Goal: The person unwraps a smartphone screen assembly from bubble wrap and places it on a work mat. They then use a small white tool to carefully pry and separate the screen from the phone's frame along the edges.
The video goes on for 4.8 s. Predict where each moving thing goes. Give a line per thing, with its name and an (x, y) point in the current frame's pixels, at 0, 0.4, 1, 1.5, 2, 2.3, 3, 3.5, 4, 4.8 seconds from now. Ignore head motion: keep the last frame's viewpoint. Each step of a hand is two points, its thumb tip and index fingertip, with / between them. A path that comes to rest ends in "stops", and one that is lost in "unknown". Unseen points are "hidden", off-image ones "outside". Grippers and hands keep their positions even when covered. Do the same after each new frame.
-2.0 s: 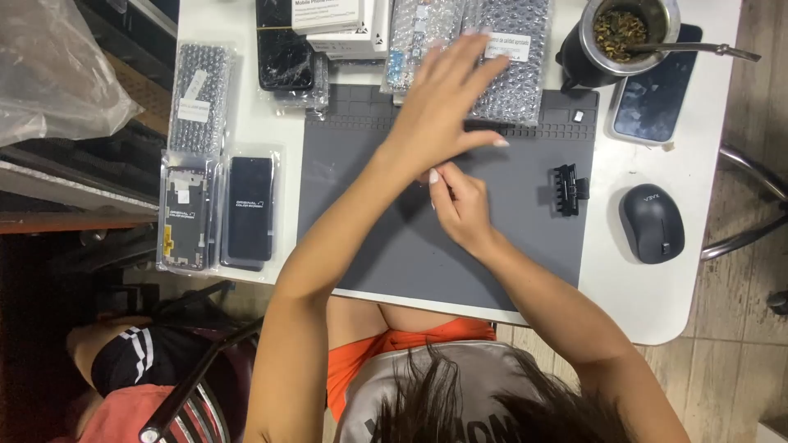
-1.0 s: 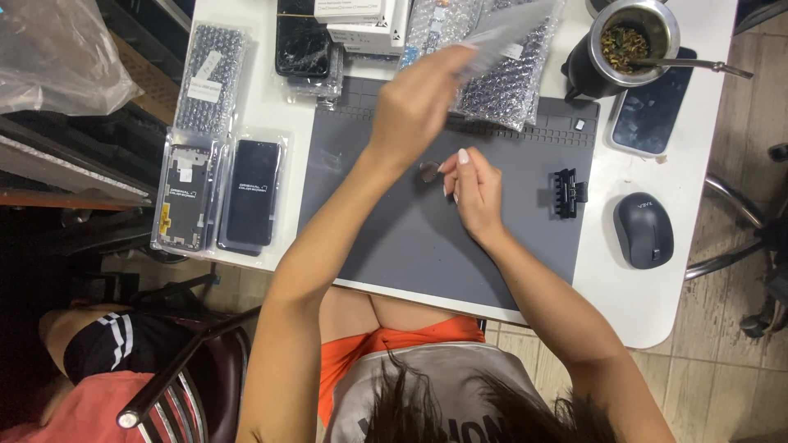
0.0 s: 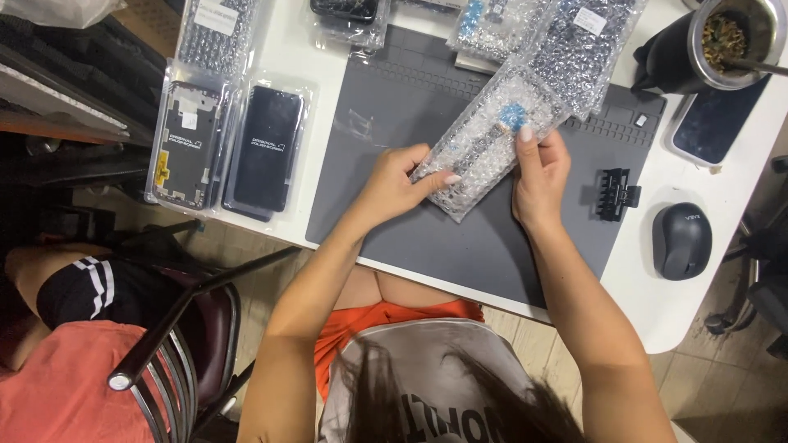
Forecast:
clear bubble wrap sleeve with blue sticker: (490, 139) (495, 148) (485, 158) (516, 203) (553, 226) (553, 225) (550, 243) (482, 266) (477, 260) (485, 242)
phone screen assembly with silver frame: (489, 140) (493, 149) (485, 161) (517, 203) (555, 226) (555, 225) (554, 245) (496, 267) (487, 264) (520, 249)
left hand: (453, 176)/(421, 180) (456, 181)/(424, 184) (451, 185)/(418, 188) (498, 252)/(475, 221) (533, 272)/(530, 202) (526, 262)/(529, 205) (519, 274)/(529, 214) (487, 264)/(493, 226) (475, 262)/(487, 222) (460, 265)/(457, 254)
right hand: (531, 131)/(525, 134) (560, 127)/(546, 122) (549, 115)/(542, 115) (585, 119)/(549, 164) (593, 128)/(581, 194) (594, 129)/(582, 194) (613, 144)/(581, 220) (580, 242)/(496, 260) (539, 262)/(493, 246) (653, 241)/(560, 244)

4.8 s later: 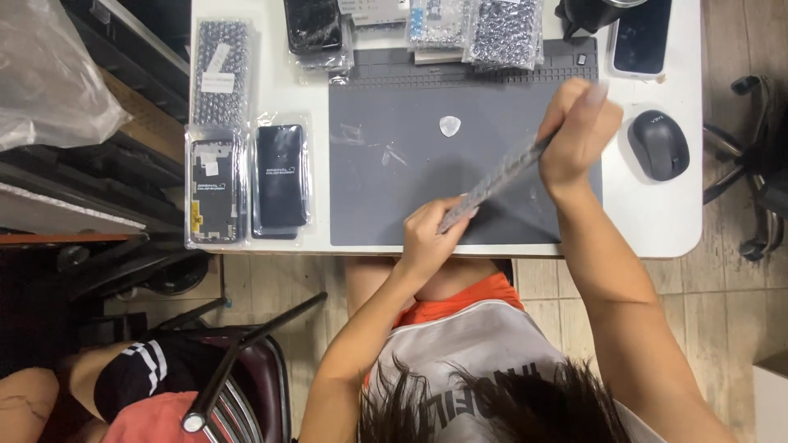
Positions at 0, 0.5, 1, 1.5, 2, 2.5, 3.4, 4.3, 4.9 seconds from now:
clear bubble wrap sleeve with blue sticker: (485, 188) (466, 183) (361, 151) (354, 145) stops
phone screen assembly with silver frame: (511, 166) (523, 123) (545, 130) (513, 148) (398, 80) (419, 90) (450, 90) (422, 108) (417, 97)
small silvery-white pry pick: (449, 126) (449, 126) (449, 126) (449, 126) (449, 126) hidden hidden (481, 102) (463, 120)
left hand: (470, 212)/(464, 202) (428, 221)/(413, 234) (361, 178)/(317, 169) (503, 154)/(509, 132) (372, 84)/(410, 53) (396, 93)/(432, 62) (427, 86)/(469, 64) (391, 86)/(457, 73) (407, 80)/(445, 65)
right hand: (597, 92)/(540, 144) (606, 27)/(570, 85) (659, 25)/(597, 88) (604, 41)/(557, 105) (461, 113)/(463, 101) (449, 139)/(464, 123) (436, 136)/(457, 134) (474, 103)/(479, 114) (468, 107)/(479, 134)

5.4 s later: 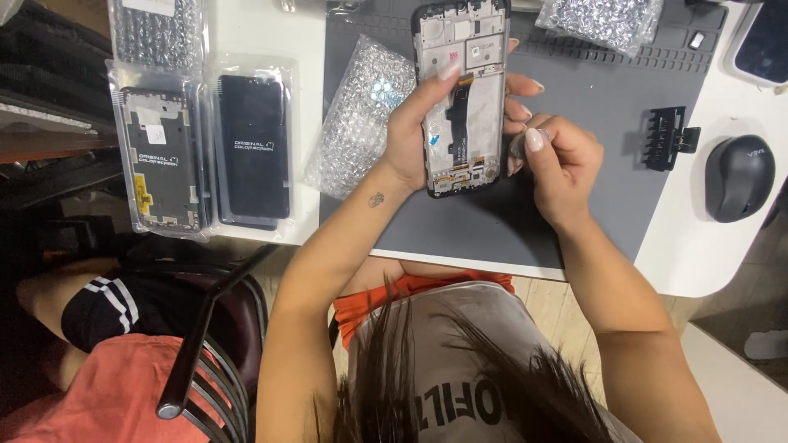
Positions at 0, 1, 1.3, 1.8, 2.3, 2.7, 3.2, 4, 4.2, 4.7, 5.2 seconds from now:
phone screen assembly with silver frame: (462, 100) (470, 101) (465, 98) (469, 112) (470, 115) (470, 115) (461, 104) (450, 97) stops
small silvery-white pry pick: (518, 145) (513, 125) (519, 117) (496, 127) (494, 119) (490, 125) (496, 124) (470, 133) stops
left hand: (452, 67)/(512, 49) (454, 60)/(520, 54) (452, 54)/(513, 54) (463, 54)/(515, 69) (467, 53)/(520, 94) (467, 54)/(520, 92) (488, 81)/(495, 49) (467, 79)/(480, 38) (469, 79)/(482, 40) (470, 80)/(485, 42) (470, 81)/(487, 46)
right hand: (531, 131)/(531, 162) (512, 131)/(522, 138) (524, 121)/(529, 124) (502, 127)/(516, 144) (505, 118)/(515, 145) (497, 125)/(517, 155) (500, 122)/(508, 123) (470, 150)/(471, 142) (470, 149)/(470, 143) (473, 145)/(469, 144) (478, 143)/(470, 143)

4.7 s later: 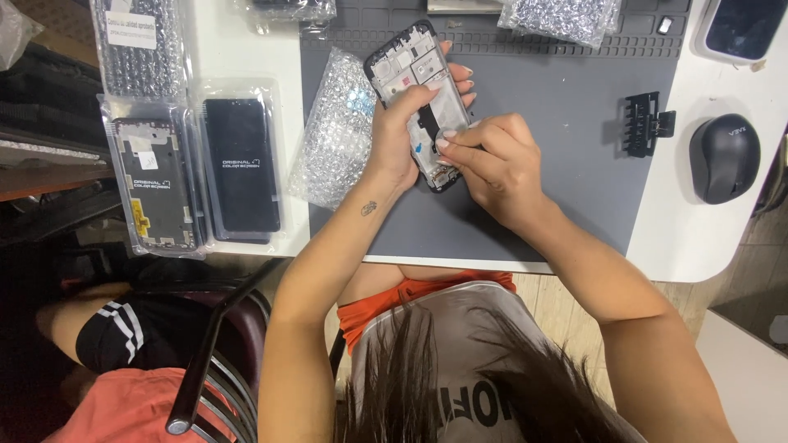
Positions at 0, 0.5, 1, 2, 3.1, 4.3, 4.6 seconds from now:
phone screen assembly with silver frame: (421, 106) (423, 107) (423, 107) (424, 107) (438, 116) (448, 128) (457, 147)
small silvery-white pry pick: (442, 138) (443, 135) (444, 137) (448, 134) (493, 115) (512, 114) (505, 116)
left hand: (436, 86)/(448, 48) (437, 87)/(452, 52) (436, 88)/(451, 53) (438, 85)/(452, 54) (442, 78)/(469, 77) (473, 104)/(463, 79) (484, 120)/(485, 111)
right hand: (447, 148)/(442, 148) (450, 146)/(443, 147) (448, 148)/(443, 149) (453, 146)/(445, 148) (510, 106)/(510, 109) (526, 103)/(527, 122) (525, 102)/(521, 118)

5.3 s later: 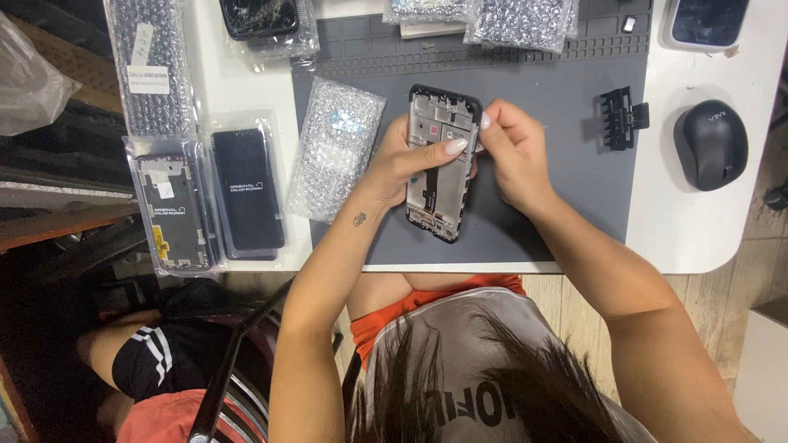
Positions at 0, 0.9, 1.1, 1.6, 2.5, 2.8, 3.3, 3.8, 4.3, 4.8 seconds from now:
phone screen assembly with silver frame: (441, 162) (447, 159) (443, 167) (430, 195) (367, 195) (362, 197) (375, 192) (394, 175) (385, 183) (371, 181)
small silvery-white pry pick: (479, 127) (499, 112) (500, 113) hidden hidden hidden hidden hidden hidden hidden
left hand: (465, 152)/(465, 129) (483, 142)/(475, 127) (481, 142)/(470, 139) (467, 155)/(442, 164) (454, 125)/(394, 158) (462, 119)/(404, 153) (472, 111)/(413, 153) (466, 102)/(411, 144) (473, 97)/(409, 141) (455, 103)/(402, 145)
right hand: (480, 117)/(475, 138) (513, 92)/(502, 110) (515, 96)/(503, 108) (494, 104)/(490, 111) (487, 31)/(482, 115) (476, 33)/(487, 113) (501, 24)/(492, 126) (516, 10)/(502, 108) (530, 9)/(512, 101) (493, 24)/(500, 110)

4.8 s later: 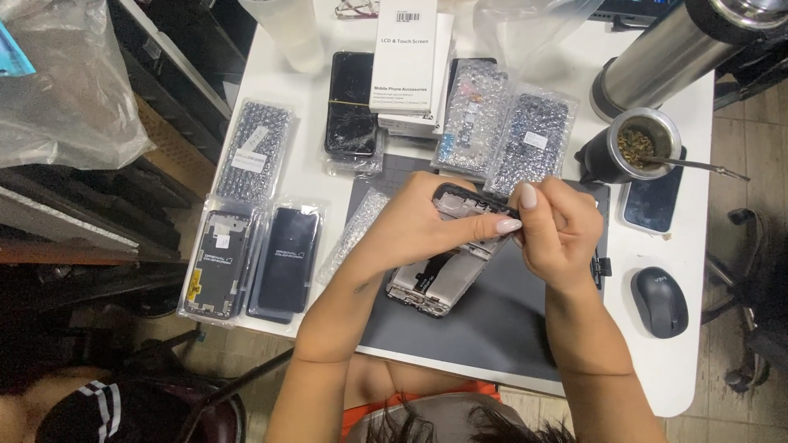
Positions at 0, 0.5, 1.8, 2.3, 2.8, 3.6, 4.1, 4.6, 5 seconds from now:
phone screen assembly with silver frame: (449, 252) (451, 247) (458, 254) (459, 258) (455, 257) (458, 264) (449, 297) (432, 286) (443, 286)
left hand: (513, 217)/(472, 235) (511, 220)/(477, 234) (517, 232)/(482, 242) (516, 234)/(479, 245) (507, 239)/(471, 246) (522, 245)/(486, 251) (495, 266)/(461, 278) (457, 285)/(439, 287) (468, 304)/(446, 282)
right hand: (530, 184)/(526, 232) (512, 190)/(518, 235) (533, 198)/(519, 246) (531, 201)/(521, 246) (531, 195)/(523, 245) (524, 201)/(526, 247) (514, 220)/(512, 264) (480, 250)/(482, 281) (498, 248)/(496, 277)

